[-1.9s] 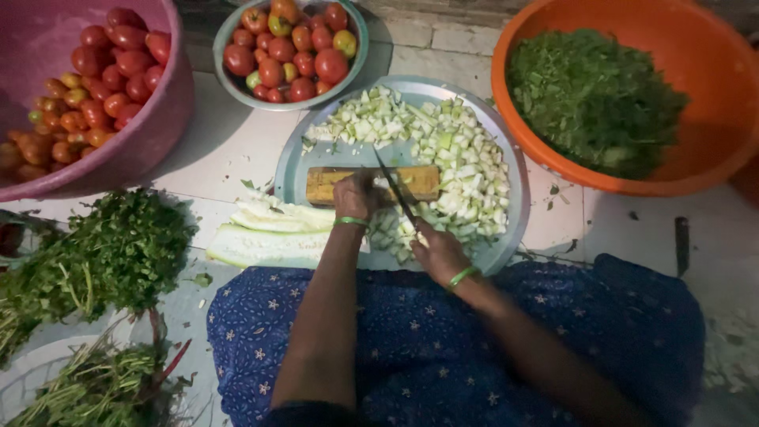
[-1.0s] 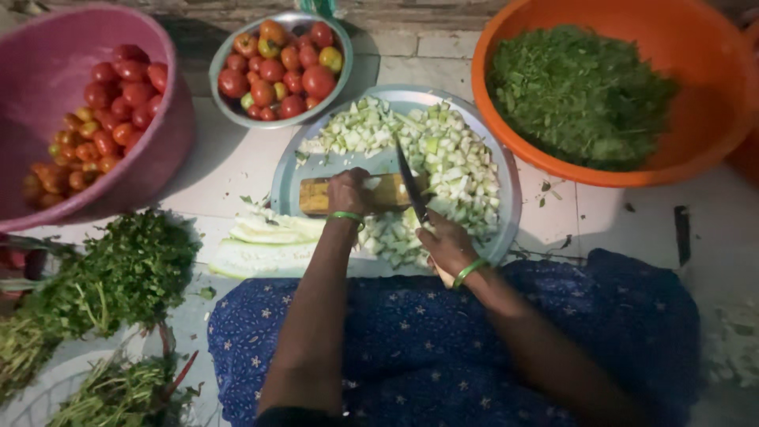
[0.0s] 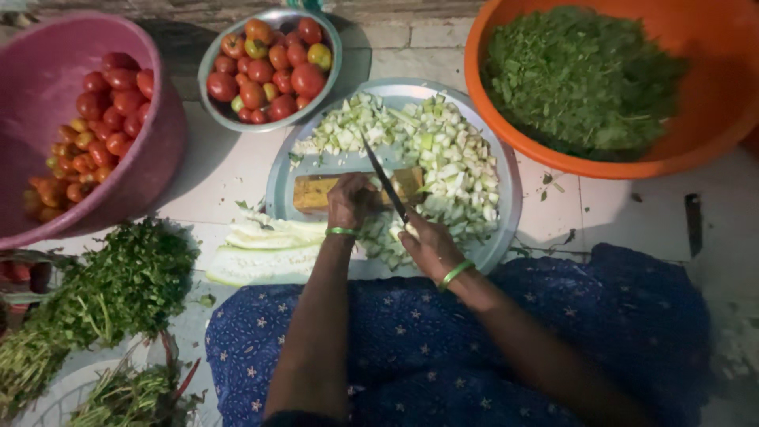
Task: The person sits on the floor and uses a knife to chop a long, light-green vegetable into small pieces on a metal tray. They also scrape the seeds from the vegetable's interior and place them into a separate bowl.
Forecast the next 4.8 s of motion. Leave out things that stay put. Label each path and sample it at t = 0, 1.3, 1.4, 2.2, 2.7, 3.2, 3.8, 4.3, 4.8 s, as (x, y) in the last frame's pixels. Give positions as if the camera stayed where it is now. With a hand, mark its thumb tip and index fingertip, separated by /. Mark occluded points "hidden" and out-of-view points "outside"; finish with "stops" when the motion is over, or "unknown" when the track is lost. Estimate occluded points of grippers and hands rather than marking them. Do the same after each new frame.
knife with pale wooden handle: (400, 210) (395, 211) (395, 211) (475, 156) (500, 138) (420, 188) (386, 199) (382, 198) (429, 169)
left hand: (367, 191)/(368, 188) (370, 184)/(366, 182) (370, 186)/(367, 182) (405, 144)/(403, 118) (420, 134)/(417, 126) (345, 168)/(339, 167) (353, 168)/(351, 167) (355, 168)/(349, 167) (387, 155)/(381, 148)
right hand: (397, 234)/(399, 204) (403, 246)/(404, 220) (403, 247)/(403, 221) (469, 175)/(460, 169) (500, 164)/(495, 134) (424, 212)/(422, 188) (396, 234)/(397, 204) (387, 225)/(384, 195) (427, 187)/(420, 171)

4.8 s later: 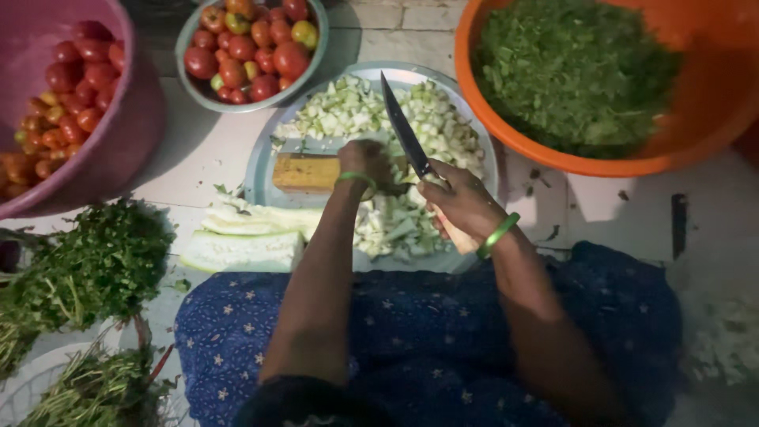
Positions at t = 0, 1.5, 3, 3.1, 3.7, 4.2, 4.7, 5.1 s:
knife with pale wooden handle: (422, 167) (393, 195) (398, 193) (393, 192) (385, 197) (397, 195) (383, 193) (382, 189)
left hand: (384, 151)/(379, 143) (352, 181)/(347, 177) (352, 181)/(350, 172) (354, 175)/(346, 173) (353, 178)/(353, 175) (347, 176)/(348, 171) (348, 183)/(345, 174) (350, 181)/(349, 177)
right hand: (419, 186)/(413, 169) (397, 224)/(400, 198) (395, 221)/(402, 193) (396, 220)/(404, 192) (390, 231)/(391, 201) (395, 218)/(393, 206) (389, 224)/(391, 197) (391, 228)/(394, 196)

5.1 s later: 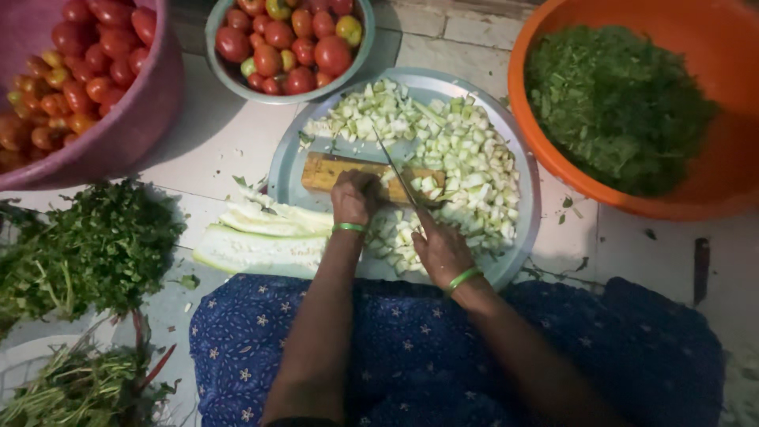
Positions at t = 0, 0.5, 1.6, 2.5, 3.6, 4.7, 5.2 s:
knife with pale wooden handle: (410, 197) (415, 202) (415, 211) (439, 202) (490, 180) (421, 194) (369, 185)
long pale gourd strip: (282, 212) (282, 212) (282, 212) (282, 212) (282, 212) (304, 182) (319, 180)
long light-green gourd strip: (275, 225) (275, 225) (275, 225) (275, 225) (275, 225) (278, 198) (268, 203)
left hand: (375, 184)/(375, 180) (374, 184)/(375, 180) (378, 184)/(377, 181) (372, 178)/(370, 156) (232, 210)/(195, 198) (259, 177)/(254, 153) (258, 162)/(257, 139)
right hand: (416, 237)/(421, 205) (418, 236)/(426, 203) (416, 242)/(421, 216) (441, 226)/(436, 206) (486, 205)/(480, 182) (421, 240)/(435, 199) (358, 240)/(373, 206)

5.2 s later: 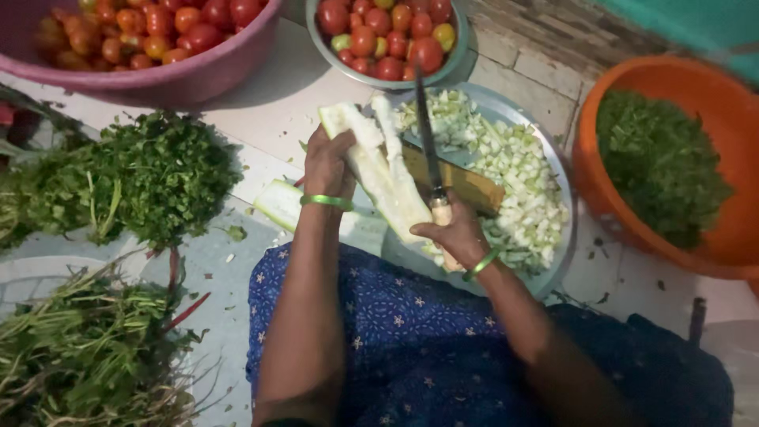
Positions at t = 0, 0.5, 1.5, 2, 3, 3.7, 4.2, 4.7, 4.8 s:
knife with pale wooden handle: (435, 184) (460, 185) (537, 156) (544, 192) (505, 226) (477, 200) (466, 194) (472, 203) (470, 200)
long pale gourd strip: (400, 166) (455, 141) (543, 172) (543, 176) (419, 176) (415, 169) (397, 172) (413, 175) (414, 173)
long light-green gourd strip: (370, 172) (349, 143) (330, 148) (359, 152) stops
left hand: (351, 134)/(353, 112) (362, 123)/(376, 122) (336, 135)/(332, 149) (461, 193)/(462, 186) (381, 181)/(378, 160) (377, 177)/(376, 156) (363, 178)/(363, 157) (381, 182)/(380, 160) (379, 184)/(378, 162)
right hand: (413, 232)/(430, 204) (423, 218)/(421, 198) (465, 228)/(480, 197) (506, 212)/(499, 188) (491, 250)/(507, 229) (466, 230)/(485, 205) (467, 226)/(469, 200) (465, 236)/(478, 203) (471, 236)/(478, 211)

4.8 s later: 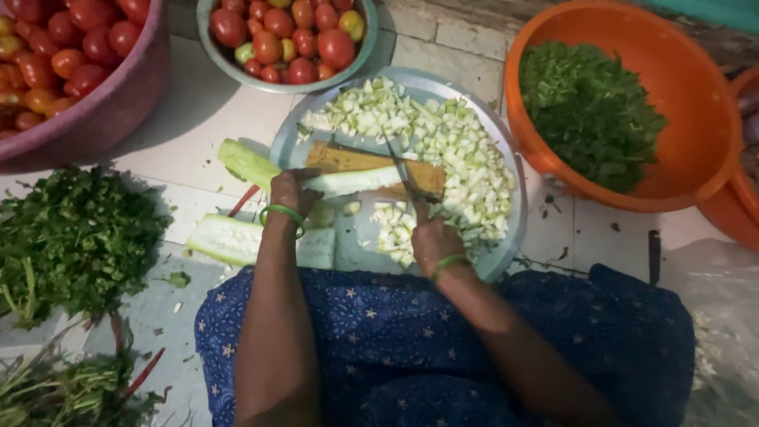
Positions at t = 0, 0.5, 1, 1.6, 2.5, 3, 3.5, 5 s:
knife with pale wooden handle: (413, 196) (412, 199) (415, 206) (407, 191) (417, 190) (402, 195) (402, 186) (393, 193)
long pale gourd strip: (351, 180) (351, 181) (348, 178) (349, 177) (361, 172) (356, 166) (367, 173) (359, 174)
left hand: (318, 197)/(313, 175) (327, 194)/(321, 171) (327, 192)/(319, 172) (329, 193)/(322, 172) (342, 186)/(337, 167) (342, 182)/(338, 164) (350, 180)/(348, 163) (353, 187)/(351, 164)
right hand: (421, 232)/(423, 205) (413, 229)/(420, 207) (411, 229)/(417, 202) (420, 223)/(421, 192) (412, 218)/(429, 175) (406, 230)/(415, 191) (417, 219)/(414, 183) (398, 224)/(405, 188)

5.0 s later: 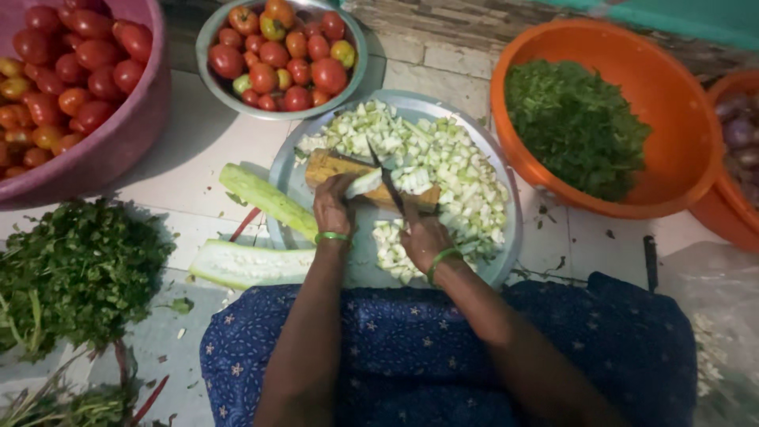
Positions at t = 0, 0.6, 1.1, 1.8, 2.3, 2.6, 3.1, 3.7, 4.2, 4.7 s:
right hand: (403, 231)/(409, 196) (408, 239)/(412, 206) (408, 235)/(407, 199) (404, 242)/(409, 208) (407, 240)/(406, 202) (408, 241)/(417, 203) (407, 247)/(400, 207) (405, 226)/(402, 200) (401, 237)/(412, 200) (404, 233)/(402, 202)

